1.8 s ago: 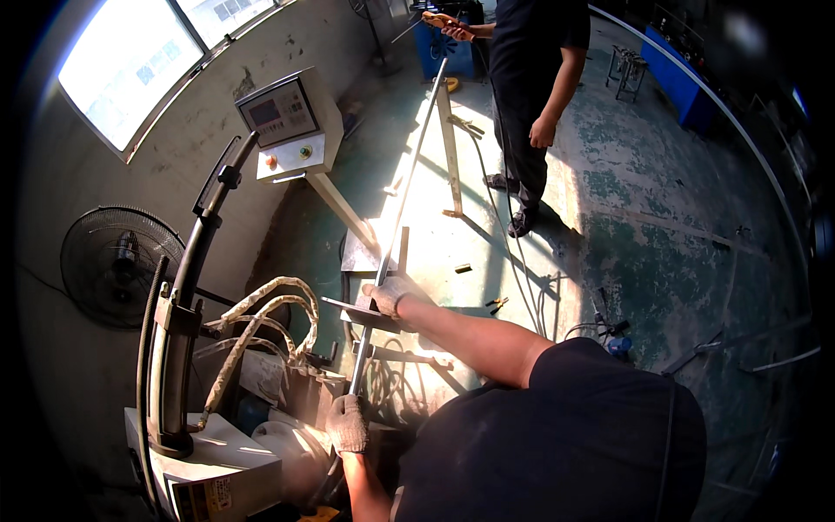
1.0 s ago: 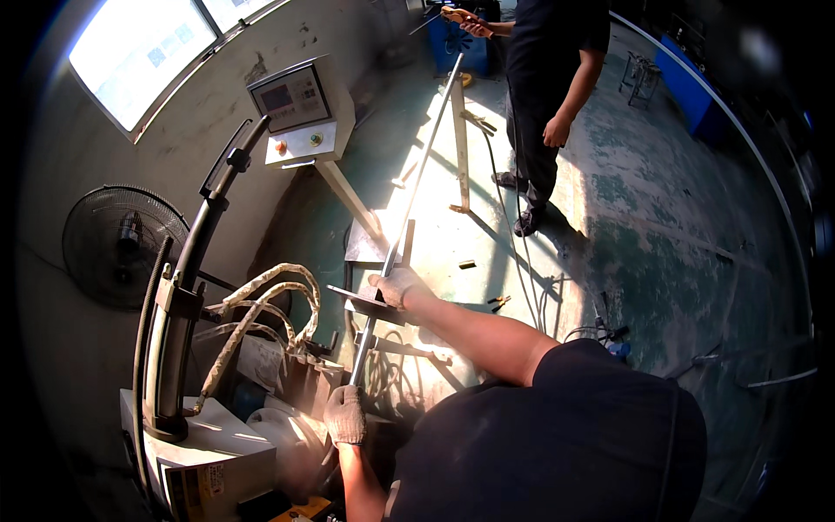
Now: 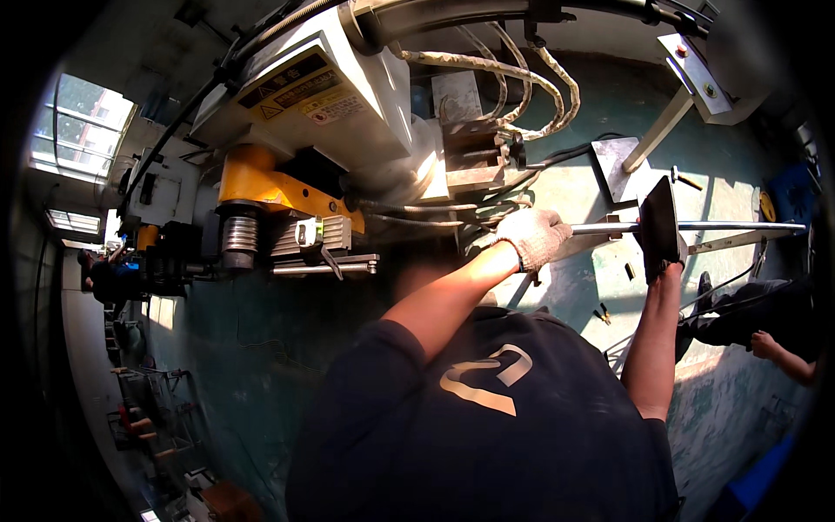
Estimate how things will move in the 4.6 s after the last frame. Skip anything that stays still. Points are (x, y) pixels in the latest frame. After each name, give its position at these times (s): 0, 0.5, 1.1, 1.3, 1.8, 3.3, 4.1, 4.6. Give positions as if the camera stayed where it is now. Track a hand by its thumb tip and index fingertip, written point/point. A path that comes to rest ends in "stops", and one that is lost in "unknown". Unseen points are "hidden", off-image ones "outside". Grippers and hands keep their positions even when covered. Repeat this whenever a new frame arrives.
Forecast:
long metal rod with stop plate: (684, 226) (667, 219) (670, 223) stops
left hand: (566, 226)/(555, 234) (554, 226)/(544, 229) (551, 223)/(540, 224) stops
right hand: (644, 198)/(639, 205) (654, 207)/(639, 221) (653, 207)/(639, 218) (654, 205)/(639, 218) (650, 203)/(635, 214) (653, 204)/(637, 216) (659, 208)/(644, 220) (656, 207)/(642, 223)

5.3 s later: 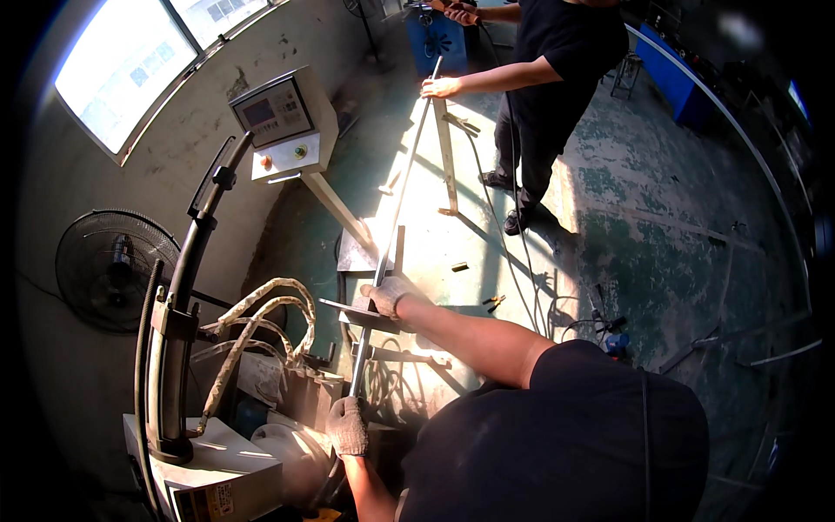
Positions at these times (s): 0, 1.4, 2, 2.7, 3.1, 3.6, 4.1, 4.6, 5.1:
long metal rod with stop plate: (381, 270) (384, 271) (384, 268) (378, 282) (383, 270) (381, 261) (384, 244) (380, 240) (382, 234)
left hand: (349, 396)/(356, 401) (353, 397)/(357, 401) (354, 395)/(357, 398) (353, 394)/(359, 398) (354, 381)/(358, 386) (353, 375)/(357, 379) (355, 352)/(360, 360) (350, 349)/(359, 360) (357, 343)/(360, 361)
right hand: (361, 289)/(377, 300) (365, 285)/(374, 294) (368, 282)/(371, 292) (484, 343)/(497, 349) (532, 357)/(542, 360) (539, 347)/(547, 350) (556, 328)/(562, 332) (559, 343)/(563, 347) (558, 351)/(564, 358)

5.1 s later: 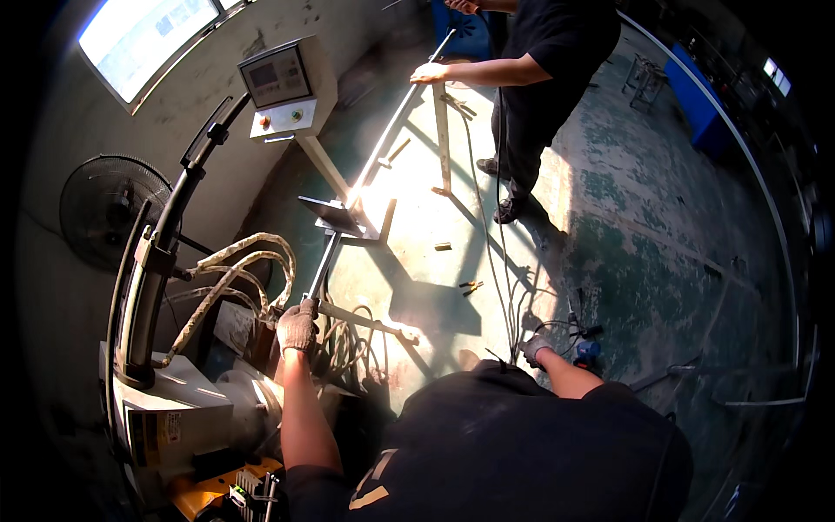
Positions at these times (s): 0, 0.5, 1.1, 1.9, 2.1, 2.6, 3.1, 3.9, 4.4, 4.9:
long metal rod with stop plate: (352, 197) (354, 193) (357, 191) (356, 196) (357, 190) (370, 172) (362, 197) (362, 189) (359, 199) (356, 194)
left hand: (313, 296)/(314, 314) (313, 294)/(314, 315) (312, 294)/(313, 316) (305, 305)/(313, 321) (300, 323)/(306, 337) (299, 334)/(301, 341) (309, 312)/(318, 324) (308, 319)/(315, 332) (311, 309)/(319, 319) (306, 302)/(316, 315)
right hand: (521, 344)/(526, 353) (518, 343)/(524, 352) (516, 346)/(524, 354) (418, 112)/(417, 102) (413, 53)/(415, 57) (408, 78)/(416, 67) (375, 213)/(347, 216) (373, 219)/(343, 213) (486, 308)/(488, 304) (406, 259)/(397, 235)

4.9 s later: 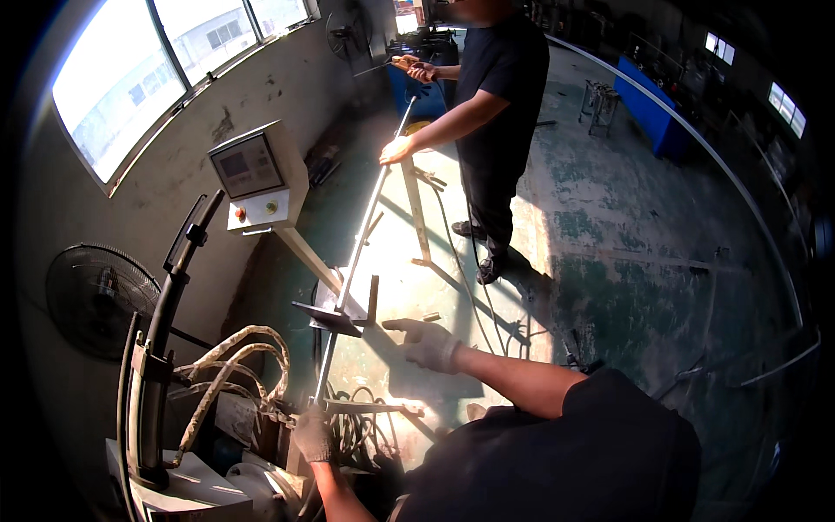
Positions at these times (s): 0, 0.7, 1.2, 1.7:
right hand: (407, 352)/(393, 329) (401, 241)/(398, 233) (527, 392)/(533, 388) (511, 380)/(511, 379)

